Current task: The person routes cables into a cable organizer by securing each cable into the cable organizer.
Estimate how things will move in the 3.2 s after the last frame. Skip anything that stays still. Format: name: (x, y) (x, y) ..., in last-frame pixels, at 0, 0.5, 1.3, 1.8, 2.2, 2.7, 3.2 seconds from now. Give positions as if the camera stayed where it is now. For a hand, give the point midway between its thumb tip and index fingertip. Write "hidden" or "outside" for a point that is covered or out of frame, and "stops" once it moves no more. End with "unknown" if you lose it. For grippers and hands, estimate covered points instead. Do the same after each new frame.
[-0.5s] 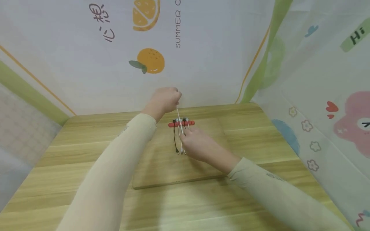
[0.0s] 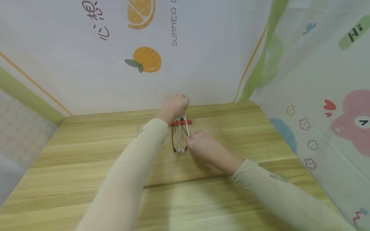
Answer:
white cable: (187, 126) (191, 130) (192, 132) stops
left hand: (181, 109) (186, 114) (186, 120) (185, 119) (185, 119) (187, 120) (188, 123)
right hand: (191, 146) (193, 148) (196, 151) (194, 151) (196, 155) (196, 155) (193, 154)

